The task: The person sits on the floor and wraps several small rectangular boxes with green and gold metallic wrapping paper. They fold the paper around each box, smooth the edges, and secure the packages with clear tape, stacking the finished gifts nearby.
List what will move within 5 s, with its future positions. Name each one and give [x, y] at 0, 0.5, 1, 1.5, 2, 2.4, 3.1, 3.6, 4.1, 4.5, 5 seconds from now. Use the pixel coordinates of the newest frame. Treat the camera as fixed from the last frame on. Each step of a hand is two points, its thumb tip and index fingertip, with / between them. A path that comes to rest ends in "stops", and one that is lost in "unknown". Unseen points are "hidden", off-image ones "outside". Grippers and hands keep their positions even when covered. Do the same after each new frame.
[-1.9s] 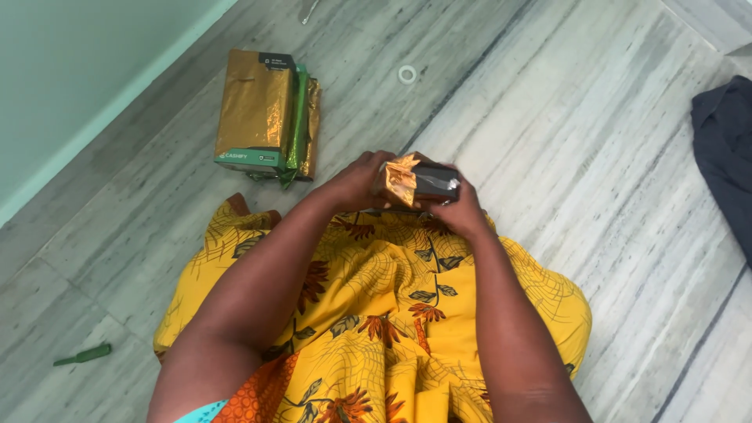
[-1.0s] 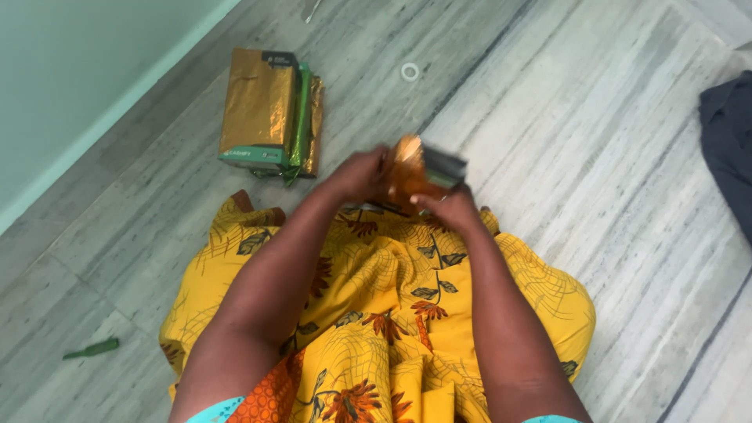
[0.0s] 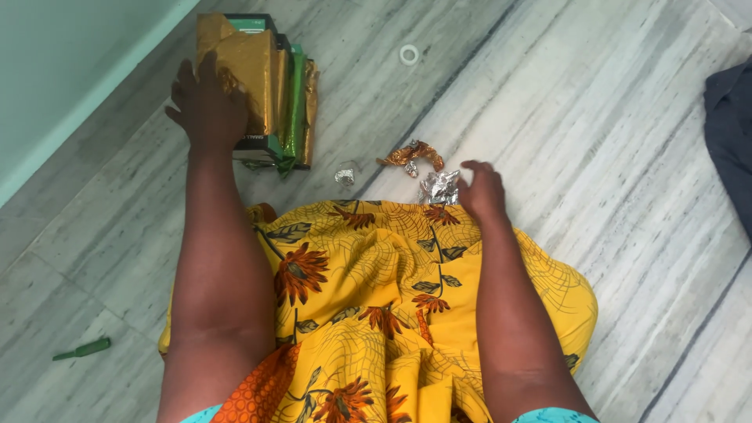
black box partly wrapped in gold foil: [239, 82] [240, 84] [237, 82] [225, 86] [450, 120] [525, 160] [447, 173] [443, 168] [427, 126] stops
gold-wrapped box with teal end: [277, 106] [277, 106] [277, 106] [277, 106] [277, 106] [277, 106] [277, 106] [255, 91] [404, 172] [419, 188] [417, 180]
gold and silver foil scrap: [441, 187] [443, 185] [459, 151] [489, 125] outside stops
left hand: [240, 92]/[210, 53] [303, 95]/[281, 49] [297, 91]/[261, 41] [271, 119]/[205, 58] [370, 159]/[383, 111] [411, 171]/[404, 138] [291, 94]/[272, 66] [291, 131]/[226, 73] [359, 214]/[394, 150] [388, 208]/[423, 162] [375, 187]/[360, 135]
right hand: [458, 179]/[464, 165] [422, 213]/[431, 190] [449, 163]/[456, 155] [454, 170]/[462, 156] [459, 168]/[458, 144] [483, 155]/[489, 150] [423, 207]/[430, 170] [445, 198]/[472, 157] [473, 155]/[487, 148] [477, 152]/[490, 147] [458, 160]/[478, 155]

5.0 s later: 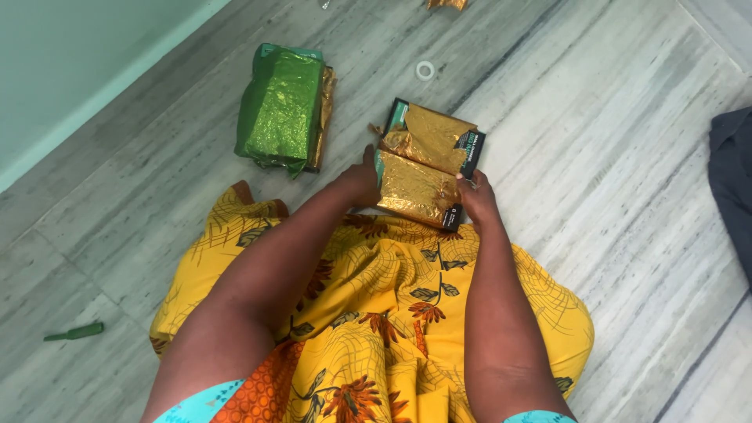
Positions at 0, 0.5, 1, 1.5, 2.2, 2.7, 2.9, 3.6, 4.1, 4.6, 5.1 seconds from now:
gold-wrapped box with teal end: [417, 192] [411, 195] [402, 179] [412, 198] stops
box wrapped in green foil: [281, 107] [281, 107] [281, 107] [278, 106] [396, 83] [444, 149] [433, 152] [430, 175] [442, 171] [512, 152] [494, 179]
box fully wrapped in gold foil: [324, 118] [324, 118] [324, 118] [324, 118] [324, 118] [324, 118] [324, 118] [324, 118] [324, 118] [324, 118] [297, 119]
left hand: [374, 196]/[364, 144] [367, 201]/[352, 199] [363, 180]/[358, 169] [312, 127]/[243, 84] [366, 139]/[372, 84] [420, 178]/[406, 116] [413, 178]/[392, 118] [409, 188]/[422, 138] [412, 176]/[427, 149] [428, 175]/[465, 162] [307, 112]/[295, 66]
right hand: [458, 176]/[477, 173] [433, 191]/[470, 176] [435, 202]/[468, 163] [443, 185]/[476, 160] [438, 168]/[440, 141] [435, 187]/[454, 161] [428, 194]/[457, 159] [437, 201]/[459, 157] [481, 167]/[462, 157] [524, 169]/[537, 156] [502, 202]/[507, 186]

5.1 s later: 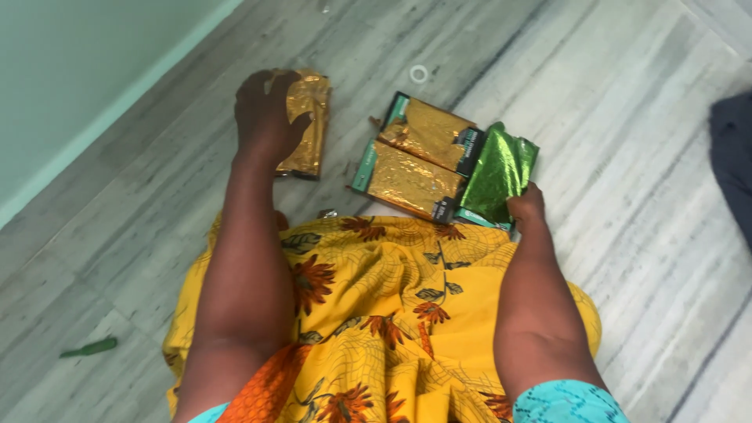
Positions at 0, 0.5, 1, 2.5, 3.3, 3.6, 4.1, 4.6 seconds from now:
box fully wrapped in gold foil: [298, 123] [293, 121] [346, 128] [348, 125] [348, 128] [349, 128] [350, 125] [445, 153]
left hand: [309, 118]/[295, 74] [328, 156]/[280, 100] [345, 167]/[322, 108] [347, 134]/[312, 132] [342, 125]/[309, 129] [340, 118]/[308, 129] [340, 121]/[320, 122] [407, 160]/[390, 140]
right hand: [507, 199]/[512, 183] [499, 186]/[513, 179] [495, 191]/[520, 179] [505, 177]/[520, 185] [508, 179]/[520, 186] [505, 177]/[527, 185] [501, 179]/[529, 185] [475, 178]/[500, 143]

